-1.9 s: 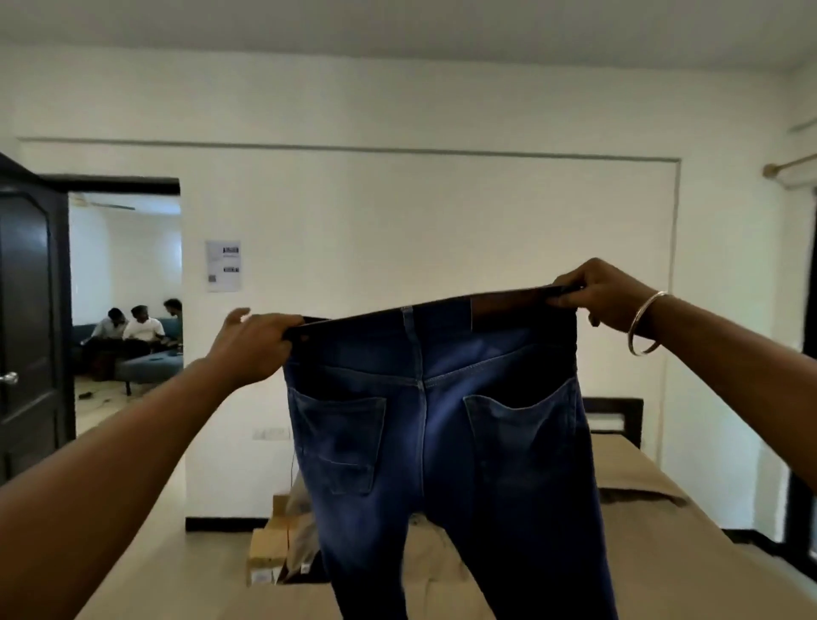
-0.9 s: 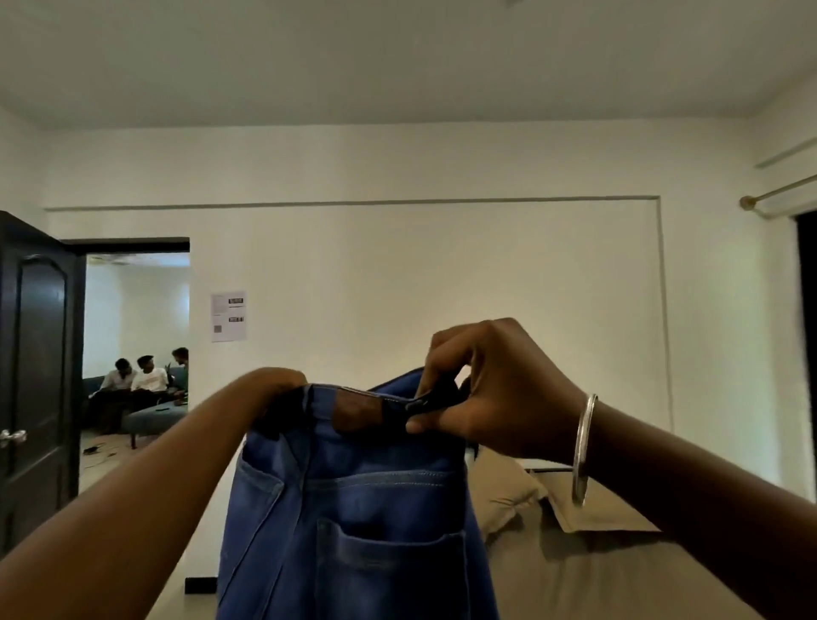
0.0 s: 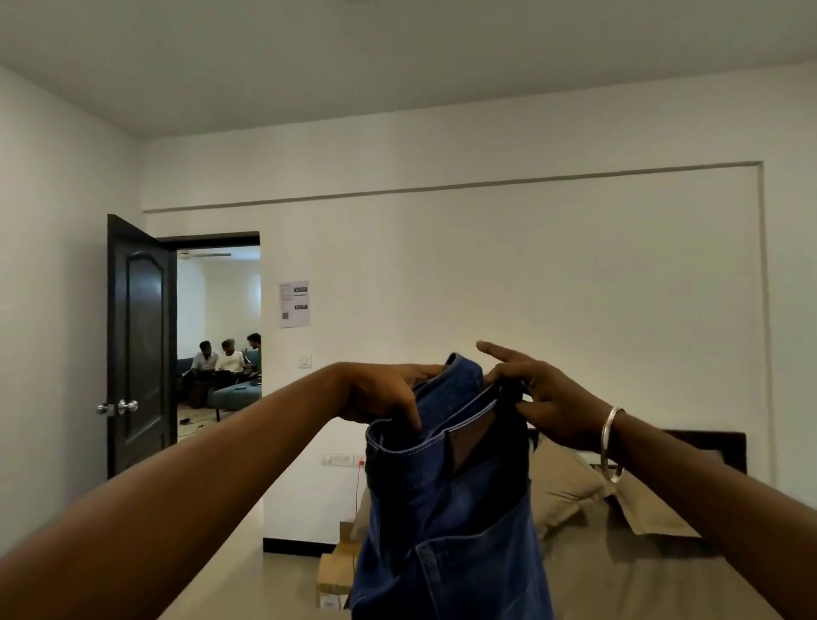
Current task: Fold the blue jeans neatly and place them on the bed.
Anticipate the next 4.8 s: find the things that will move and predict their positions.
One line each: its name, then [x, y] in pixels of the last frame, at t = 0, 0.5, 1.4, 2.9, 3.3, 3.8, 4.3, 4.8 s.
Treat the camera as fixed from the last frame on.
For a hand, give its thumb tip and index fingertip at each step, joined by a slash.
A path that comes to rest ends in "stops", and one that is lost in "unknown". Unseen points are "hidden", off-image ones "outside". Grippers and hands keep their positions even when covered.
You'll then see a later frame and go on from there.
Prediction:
blue denim jeans: [449, 524] [460, 528] [490, 546] outside [502, 561] [513, 499] outside outside
left hand: [413, 434]/[464, 394] [424, 412]/[448, 375] [410, 415]/[425, 425] [462, 475]/[463, 480] [456, 394]/[455, 382] [469, 459]/[471, 452] outside unknown
right hand: [506, 406]/[476, 395] [514, 399]/[494, 391] [524, 400]/[521, 387] [580, 480]/[570, 479] [531, 393]/[526, 390] [566, 468]/[559, 458] outside outside

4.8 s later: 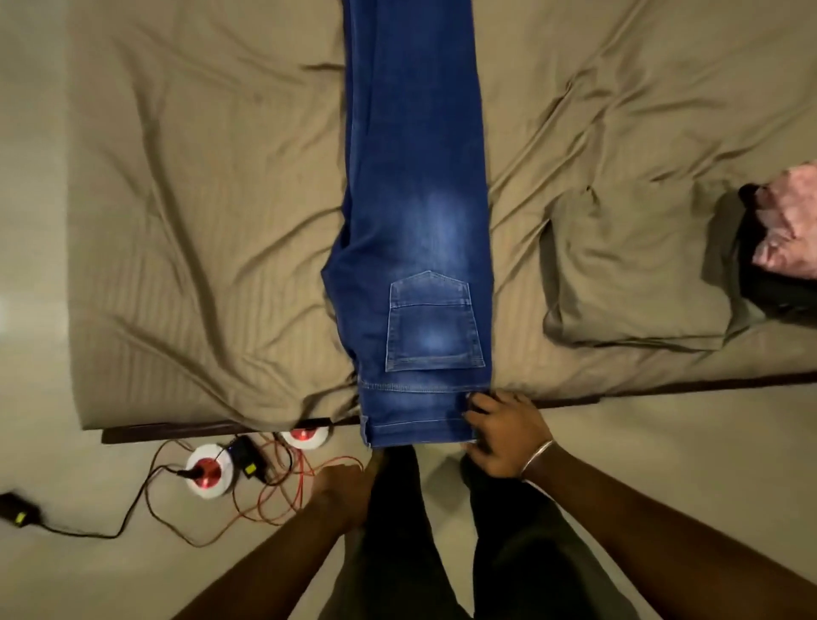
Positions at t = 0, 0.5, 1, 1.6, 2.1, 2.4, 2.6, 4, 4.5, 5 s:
blue denim jeans: [416, 217] [411, 213] [416, 168] [422, 147] [423, 87] [423, 56] [419, 52] [417, 127] [417, 143] [415, 158]
left hand: [370, 496]/[372, 471] [399, 284]/[376, 248] [400, 216]/[378, 178] [408, 52]/[375, 39] outside outside outside [394, 80]/[394, 96] [393, 124]/[384, 152] [381, 182]/[366, 213]
right hand: [468, 453]/[472, 427] [406, 308]/[426, 268] [428, 214]/[446, 185] [501, 48]/[506, 19] [496, 65]/[506, 33] [496, 70]/[507, 38] [497, 68]/[509, 38] [499, 64]/[509, 30] stops

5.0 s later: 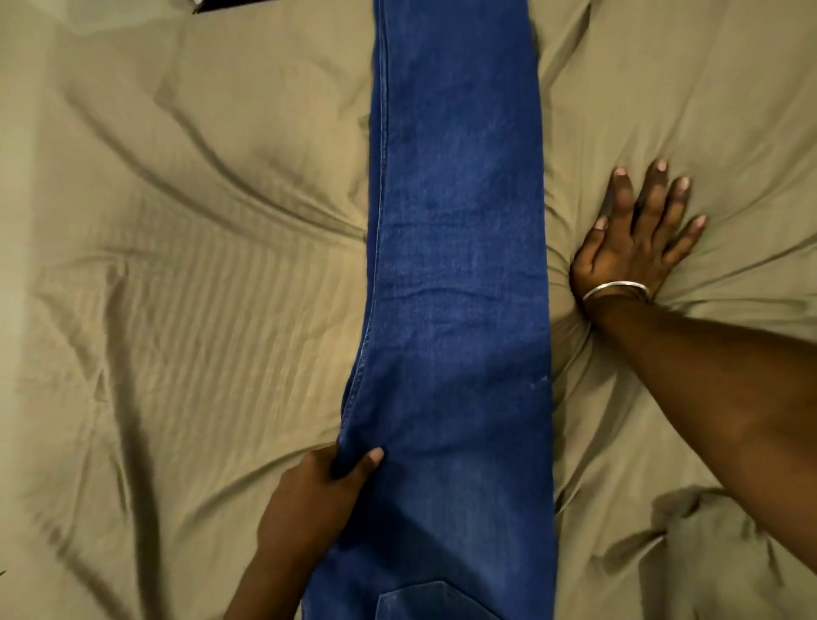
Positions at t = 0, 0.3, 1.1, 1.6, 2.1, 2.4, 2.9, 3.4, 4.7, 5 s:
blue denim jeans: [457, 326] [460, 323] [461, 295] [460, 272] [451, 353] [447, 473] [428, 536] [435, 542] [437, 561] outside
left hand: [383, 444]/[357, 480] [432, 396]/[391, 334] [470, 125]/[420, 81] [427, 7]/[416, 1] outside [404, 328]/[417, 308] outside outside outside/[328, 563] outside
right hand: [605, 220]/[637, 171] [605, 221]/[636, 171] [604, 223]/[634, 172] [598, 227]/[629, 176] [598, 216]/[618, 165] [604, 298]/[566, 298] outside outside outside outside

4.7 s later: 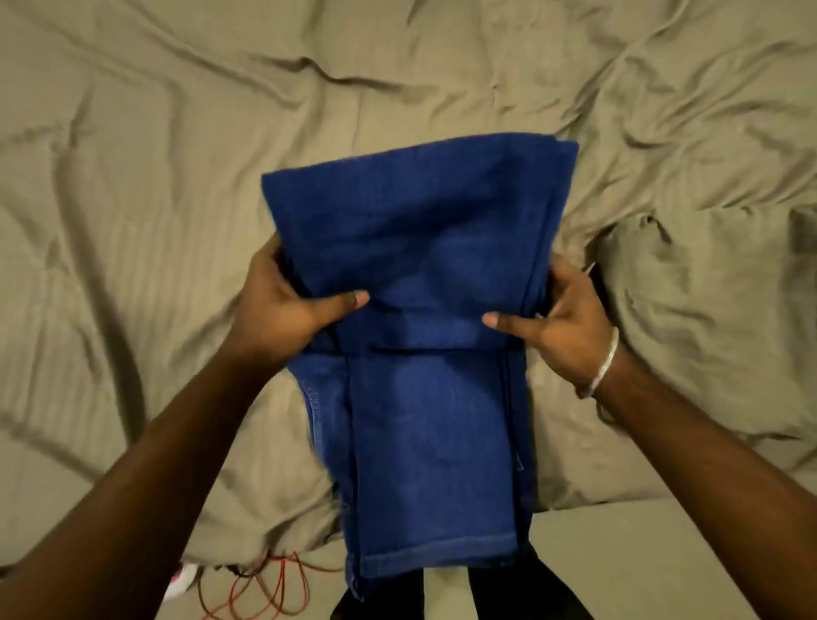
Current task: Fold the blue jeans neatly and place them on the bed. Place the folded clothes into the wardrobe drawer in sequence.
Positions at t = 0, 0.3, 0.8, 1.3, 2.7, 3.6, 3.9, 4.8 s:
blue denim jeans: [428, 332] [427, 440] [415, 449] [417, 453] [675, 309] [654, 280] [654, 280] hidden
left hand: [369, 295]/[345, 229] [344, 472]/[377, 450] [328, 481]/[318, 461] [399, 498]/[365, 437] [809, 375]/[792, 267] outside unknown
right hand: [490, 319]/[500, 265] [512, 426]/[497, 440] [480, 457]/[520, 437] [493, 432]/[496, 422] [800, 347]/[811, 297] outside outside outside

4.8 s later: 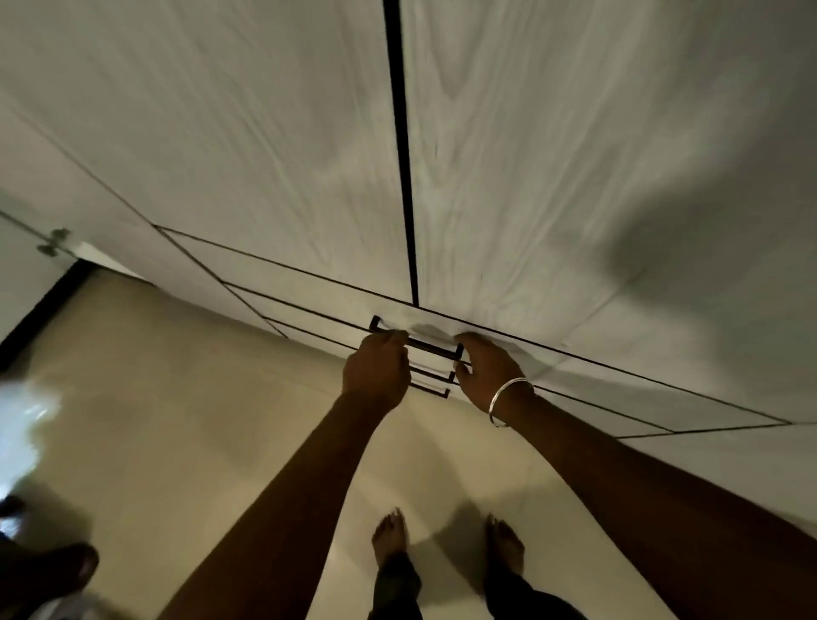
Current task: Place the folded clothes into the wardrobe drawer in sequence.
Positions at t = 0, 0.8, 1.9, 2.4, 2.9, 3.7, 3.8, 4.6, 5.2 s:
wardrobe drawer with black handle: [419, 335] [412, 334] [357, 436] [344, 447] [336, 473] [346, 507] [351, 520] [311, 449] [311, 449]
left hand: [401, 350]/[403, 334] [393, 342]/[392, 338] [298, 508]/[306, 497] [268, 497]/[287, 469] [243, 552]/[266, 516] [217, 612]/[239, 563] [198, 615]/[224, 568] outside outside
right hand: [457, 364]/[456, 339] [441, 370]/[436, 359] [350, 538]/[356, 523] [344, 543]/[386, 510] [321, 605]/[370, 566] outside outside outside outside

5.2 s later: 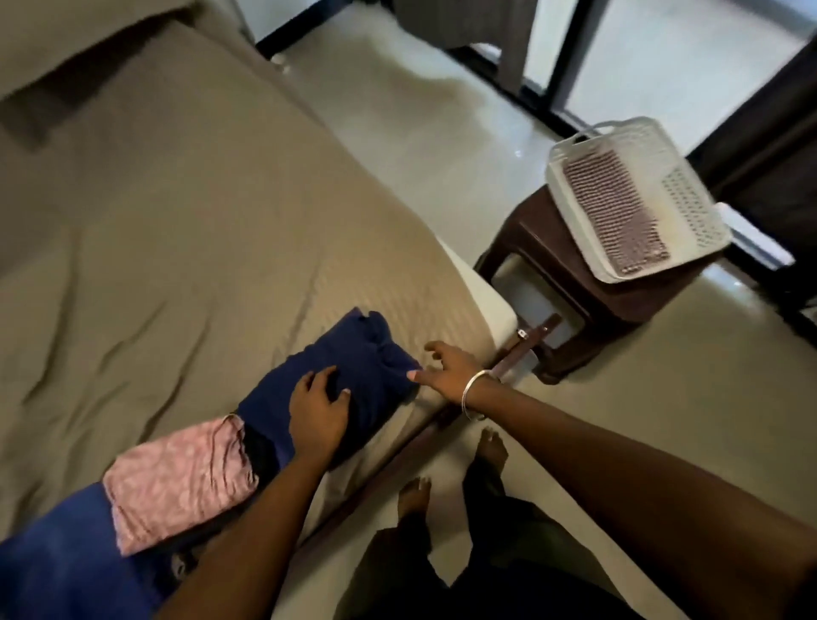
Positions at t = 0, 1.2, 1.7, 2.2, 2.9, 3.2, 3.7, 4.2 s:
folded navy clothes bundle: [338, 384] [326, 389] [512, 515] outside outside outside outside outside
left hand: [345, 392]/[335, 371] [286, 398]/[273, 405] unknown
right hand: [407, 375]/[427, 352] [355, 369]/[367, 347] [587, 469]/[581, 434] outside outside outside outside outside

